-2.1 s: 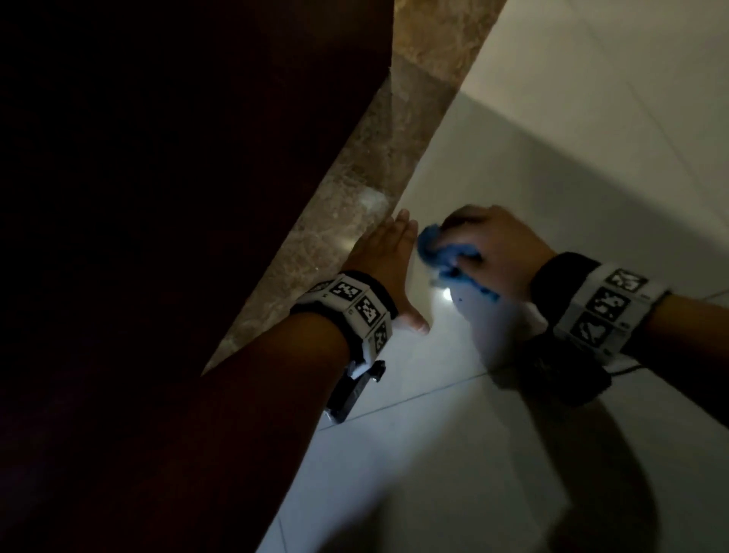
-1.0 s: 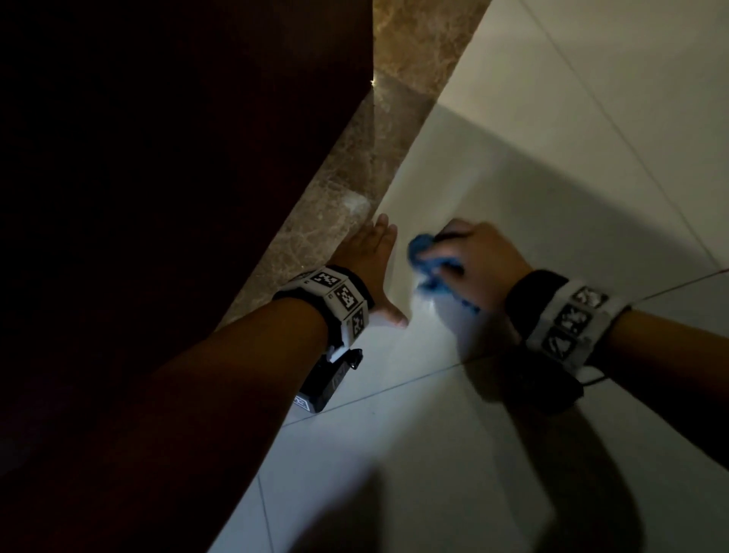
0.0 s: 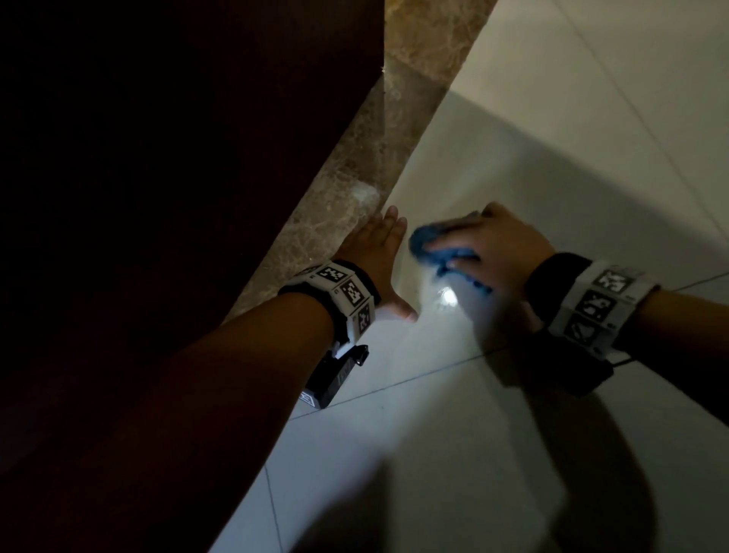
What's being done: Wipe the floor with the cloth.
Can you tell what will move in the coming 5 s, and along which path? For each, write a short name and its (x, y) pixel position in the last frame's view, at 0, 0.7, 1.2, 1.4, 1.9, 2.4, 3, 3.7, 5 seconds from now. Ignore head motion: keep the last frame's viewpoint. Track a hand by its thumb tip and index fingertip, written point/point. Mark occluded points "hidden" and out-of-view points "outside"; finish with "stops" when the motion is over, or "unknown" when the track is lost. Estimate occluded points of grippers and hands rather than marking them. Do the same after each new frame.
blue cloth: (439, 249) (423, 259) (423, 272) (441, 263) (461, 258) (483, 217) (459, 244) (499, 218) (484, 256)
left hand: (415, 311)/(400, 211) (415, 312)/(399, 211) (415, 313)/(400, 211) (415, 311)/(400, 210) (414, 312)/(400, 210) (415, 313)/(402, 210) (415, 313)/(401, 210) (433, 327)/(427, 217) (432, 332)/(429, 223)
right hand: (450, 256)/(426, 239) (423, 280)/(424, 280) (424, 275)/(409, 261) (451, 264)/(429, 253) (476, 259)/(450, 242) (485, 224)/(473, 201) (464, 260)/(446, 240) (502, 222)/(490, 207) (498, 258)/(480, 243)

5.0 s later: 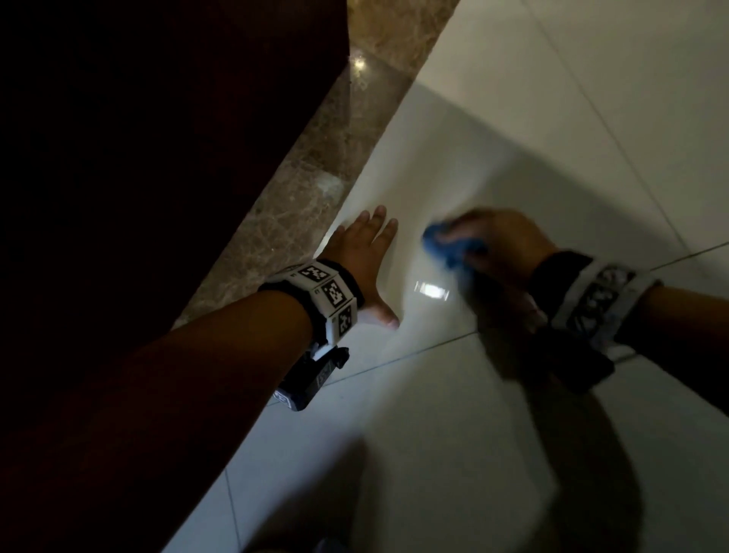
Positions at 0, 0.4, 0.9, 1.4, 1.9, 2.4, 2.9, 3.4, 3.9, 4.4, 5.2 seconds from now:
blue cloth: (449, 246) (437, 282) (474, 244) (462, 261) (500, 220) (507, 232) (494, 231) (466, 258) (492, 241) (505, 229) (492, 294)
left hand: (396, 322)/(394, 214) (418, 338)/(423, 224) (422, 339)/(427, 225) (434, 315)/(445, 207) (430, 281)/(471, 192) stops
right hand: (462, 248)/(444, 234) (454, 285)/(436, 270) (491, 248)/(478, 227) (476, 267)/(461, 247) (504, 231)/(504, 215) (503, 260)/(498, 218) (481, 249)/(479, 241) (482, 276)/(473, 254) (498, 253)/(489, 233) (510, 240)/(504, 225) (517, 319)/(500, 291)

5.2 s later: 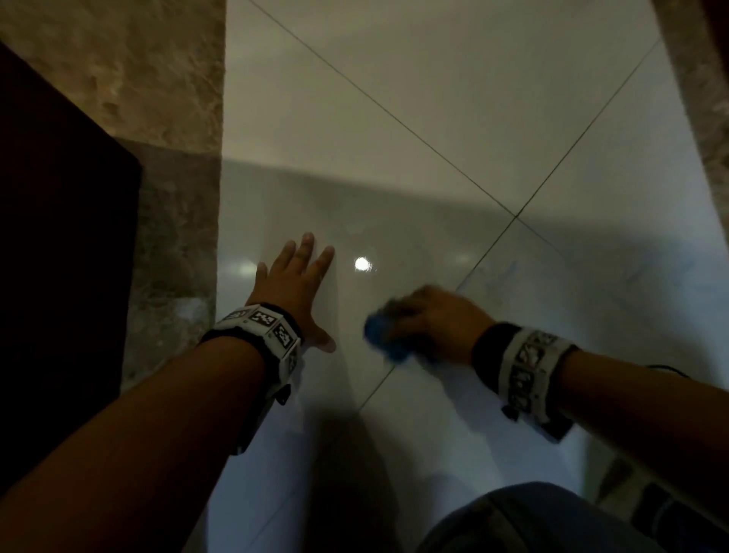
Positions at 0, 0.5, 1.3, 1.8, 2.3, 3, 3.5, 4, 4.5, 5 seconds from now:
blue cloth: (386, 333) (408, 316) (392, 335) (384, 326) (412, 363) (440, 298) (450, 300) (462, 311) (465, 303) (469, 290)
left hand: (333, 347)/(328, 245) (332, 348)/(328, 244) (332, 347)/(328, 244) (334, 347)/(329, 243) (332, 348)/(329, 242) (404, 352)/(405, 248) (407, 352)/(409, 247) stops
right hand: (414, 344)/(391, 328) (428, 323)/(408, 311) (412, 337)/(387, 323) (402, 337)/(382, 317) (420, 356)/(402, 347) (457, 311)/(436, 293) (461, 310)/(443, 292) (470, 314)/(449, 290) (479, 307)/(468, 292) (486, 290)/(464, 276)

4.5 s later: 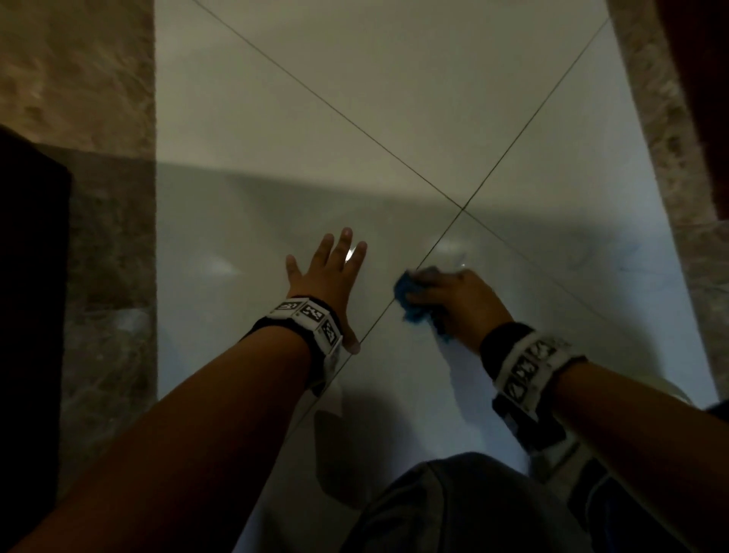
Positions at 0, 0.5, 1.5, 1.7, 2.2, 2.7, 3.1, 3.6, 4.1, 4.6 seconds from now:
blue cloth: (413, 298) (418, 284) (442, 290) (428, 288) (426, 280) (437, 284) (466, 246) (440, 325) (491, 265) (491, 295)
left hand: (355, 351)/(359, 242) (356, 350)/(360, 242) (355, 351)/(359, 241) (357, 352)/(359, 241) (355, 353)/(359, 240) (354, 352)/(360, 239) (354, 353)/(360, 240) (357, 357)/(362, 240) (358, 351)/(363, 239) (499, 336)/(486, 236)
right hand: (427, 301)/(416, 287) (434, 284)/(413, 270) (459, 291)/(438, 278) (443, 299)/(424, 282) (442, 290)/(422, 272) (452, 292)/(432, 275) (473, 248)/(466, 230) (459, 330)/(436, 313) (498, 262)/(490, 246) (498, 322)/(484, 275)

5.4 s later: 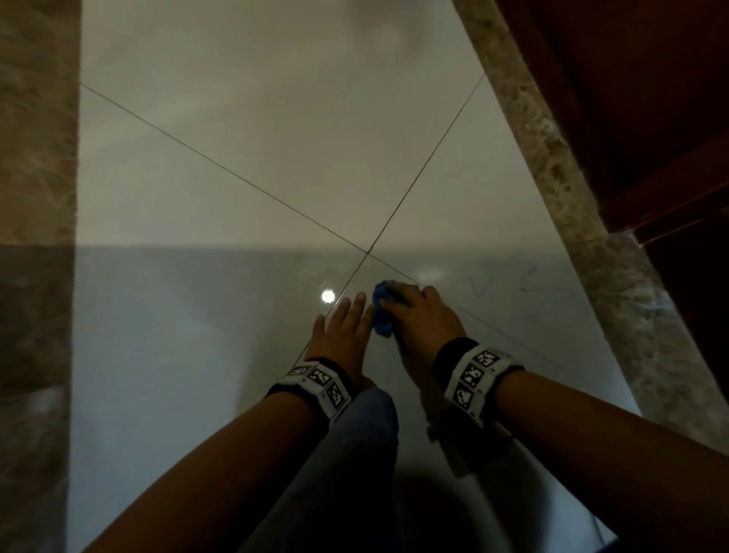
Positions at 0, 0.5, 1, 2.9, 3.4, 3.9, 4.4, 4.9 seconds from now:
blue cloth: (384, 308) (393, 325) (393, 319) (456, 277) (451, 299) (427, 304) (431, 298) (466, 269)
left hand: (375, 383)/(368, 299) (374, 384)/(368, 295) (371, 349)/(375, 263) (379, 351)/(394, 258) unknown
right hand: (394, 333)/(378, 293) (404, 338)/(384, 308) (408, 326)/(387, 300) (452, 277)/(445, 254) (458, 309)/(448, 282) (439, 315)/(422, 292) (418, 316)/(424, 291) (458, 286)/(460, 269)

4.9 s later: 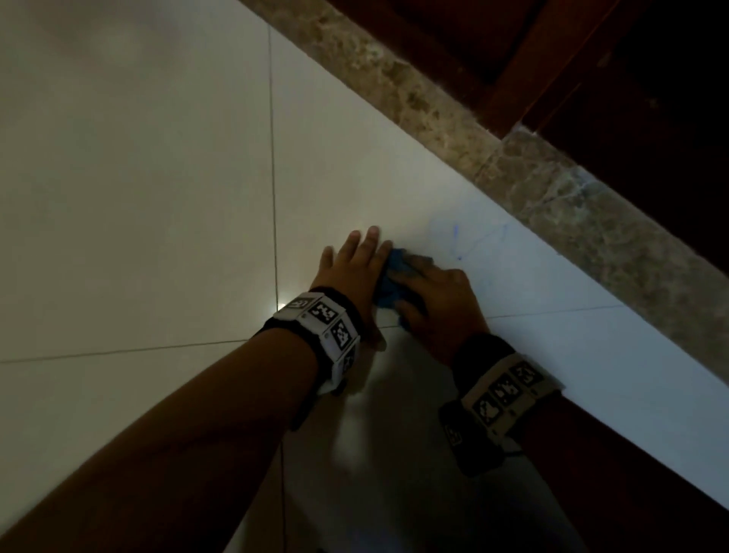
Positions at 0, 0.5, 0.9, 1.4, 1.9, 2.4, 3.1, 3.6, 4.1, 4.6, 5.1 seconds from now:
blue cloth: (394, 280) (409, 291) (395, 297) (408, 264) (423, 243) (394, 274) (414, 218) (412, 198) (397, 239) (378, 301) (385, 320)
left hand: (382, 346)/(384, 238) (387, 341)/(391, 230) (387, 341)/(391, 232) (385, 344)/(389, 233) (381, 340)/(385, 233) (375, 332)/(369, 226) (375, 333)/(368, 227) (377, 332)/(367, 227) (376, 333)/(366, 226) (376, 332)/(366, 226) (380, 339)/(377, 230)
right hand: (398, 305)/(389, 283) (405, 304)/(407, 279) (402, 320)/(391, 302) (416, 279)/(409, 250) (428, 256)/(422, 234) (402, 293)/(388, 269) (420, 224)/(412, 202) (407, 213)/(405, 190) (403, 253)/(390, 226) (387, 315)/(368, 289) (401, 347)/(381, 319)

